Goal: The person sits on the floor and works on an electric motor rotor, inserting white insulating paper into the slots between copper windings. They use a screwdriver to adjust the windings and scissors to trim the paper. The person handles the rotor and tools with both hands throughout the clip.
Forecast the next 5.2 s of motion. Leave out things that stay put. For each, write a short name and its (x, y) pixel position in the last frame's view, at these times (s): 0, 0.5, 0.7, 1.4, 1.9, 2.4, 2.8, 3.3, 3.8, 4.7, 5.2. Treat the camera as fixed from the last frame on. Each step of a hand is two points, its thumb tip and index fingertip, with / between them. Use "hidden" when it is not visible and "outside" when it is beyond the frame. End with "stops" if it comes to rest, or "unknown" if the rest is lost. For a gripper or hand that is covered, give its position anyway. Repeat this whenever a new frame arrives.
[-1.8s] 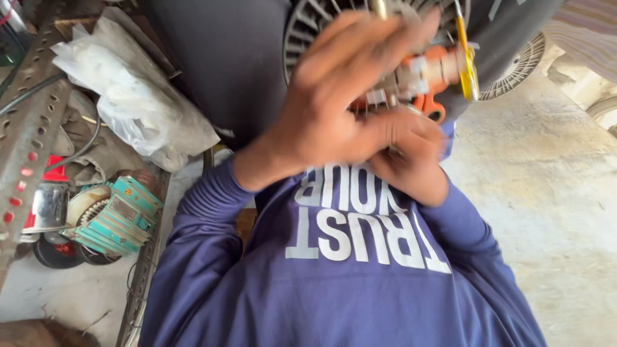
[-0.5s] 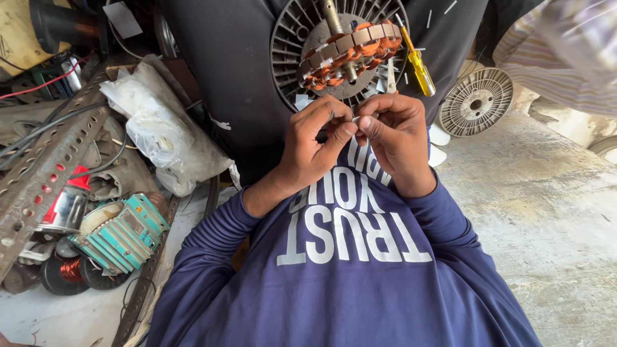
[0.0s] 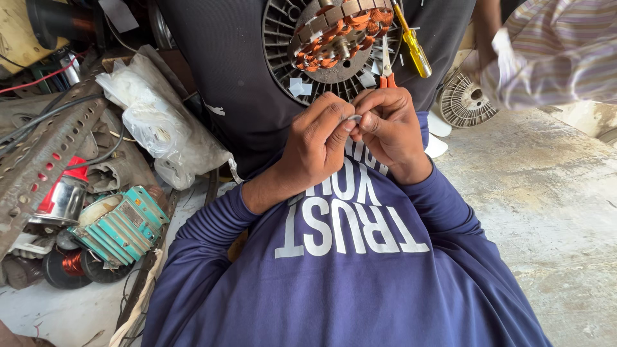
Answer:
motor rotor with copper windings and shaft: (339, 35) (339, 35) (339, 35) (339, 35) (339, 35) (339, 35) (335, 50) (326, 49) (321, 50) (303, 50) (282, 46)
small white insulating paper piece: (354, 118) (357, 116) (358, 122) (359, 120) (366, 119) (368, 103) (359, 84) (348, 60) (335, 60) (322, 55) (326, 62)
left hand: (352, 114)/(352, 114) (357, 117)/(355, 120) (346, 120)/(350, 115) (355, 112)/(351, 118) (364, 114)/(358, 115) (364, 110)/(354, 100) (336, 73)/(332, 64) (333, 79)/(335, 65) (340, 85)/(338, 68) (324, 68)/(325, 56) (312, 59)/outside
right hand: (367, 117)/(361, 113) (359, 132)/(361, 115) (357, 121)/(362, 117) (368, 122)/(365, 111) (367, 122)/(372, 115) (375, 107)/(371, 101) (371, 53)/(378, 59) (353, 55)/(355, 58) (343, 55)/(340, 53) (331, 43)/(323, 41) (330, 60)/(330, 53)

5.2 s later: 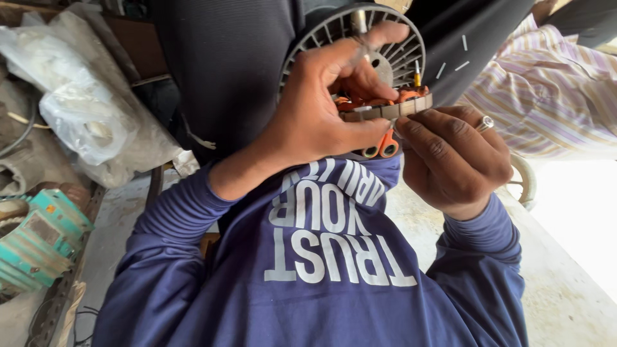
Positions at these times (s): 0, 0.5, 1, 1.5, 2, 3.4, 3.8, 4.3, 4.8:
motor rotor with copper windings and shaft: (371, 106) (371, 105) (370, 105) (374, 99) (367, 95) (393, 95) stops
small white insulating paper piece: hidden hidden hidden hidden hidden (324, 122) (366, 162) (386, 180) (388, 186)
left hand: (384, 118)/(392, 44) (381, 116)/(392, 71) (384, 117)/(383, 86) (386, 121)/(387, 88) (380, 130)/(372, 112) (338, 138)/(332, 123) (370, 173)/(360, 168) (393, 190)/(390, 185) (396, 189)/(389, 188)
right hand: (396, 119)/(405, 118) (393, 121)/(398, 116) (395, 118)/(397, 115) (389, 122)/(418, 107) (397, 142)/(412, 128) (331, 132)/(335, 129) (372, 160)/(373, 155) (392, 178)/(386, 170) (381, 185)/(385, 176)

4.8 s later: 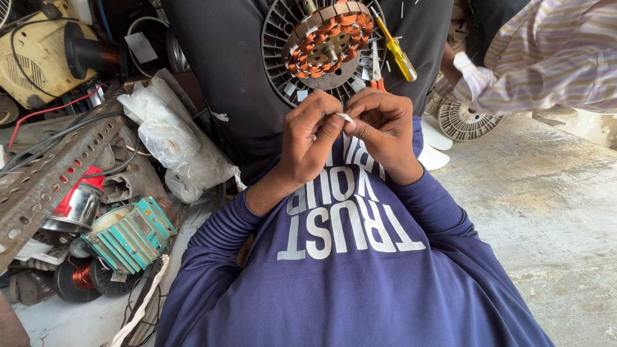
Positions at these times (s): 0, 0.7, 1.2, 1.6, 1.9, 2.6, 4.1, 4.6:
motor rotor with copper windings and shaft: (328, 40) (328, 40) (328, 40) (328, 40) (319, 44) (319, 43) (319, 49) (305, 33)
small white insulating paper piece: (345, 118) (345, 114) (352, 109) (348, 91) (359, 50) (347, 51) (329, 45) (333, 46)
left hand: (341, 112)/(343, 117) (345, 109)/(342, 114) (351, 110)/(347, 107) (338, 92)/(331, 82) (326, 73)/(321, 60) (327, 66)/(329, 54) (333, 66)/(333, 53) (321, 44)/outside
right hand: (344, 122)/(348, 114) (354, 115)/(353, 107) (358, 112)/(359, 106) (346, 90)/(353, 87) (365, 37)/(369, 43) (348, 53)/(354, 49) (343, 46)/(335, 39) (342, 46)/(335, 38)

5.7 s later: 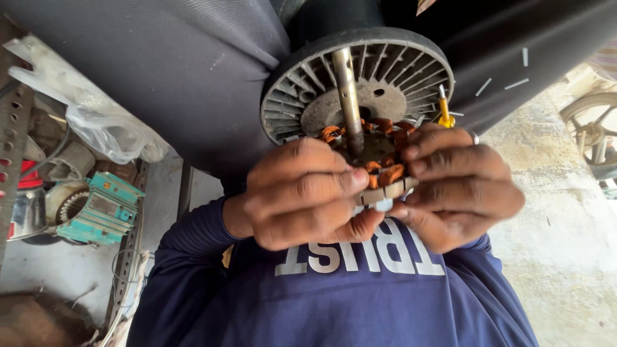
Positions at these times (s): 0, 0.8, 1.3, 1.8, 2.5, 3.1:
motor rotor with copper windings and shaft: (364, 162) (361, 154) (359, 157) (361, 158) (371, 173) (398, 219)
left hand: (383, 212)/(354, 196) (379, 197)/(357, 198) (374, 200)/(357, 200) (376, 206)/(358, 206) (388, 200)/(362, 212) (417, 235)/(434, 253)
right hand: (398, 211)/(410, 202) (389, 203)/(415, 199) (388, 198)/(409, 201) (382, 202)/(404, 193) (403, 209)/(422, 186) (453, 236)/(459, 180)

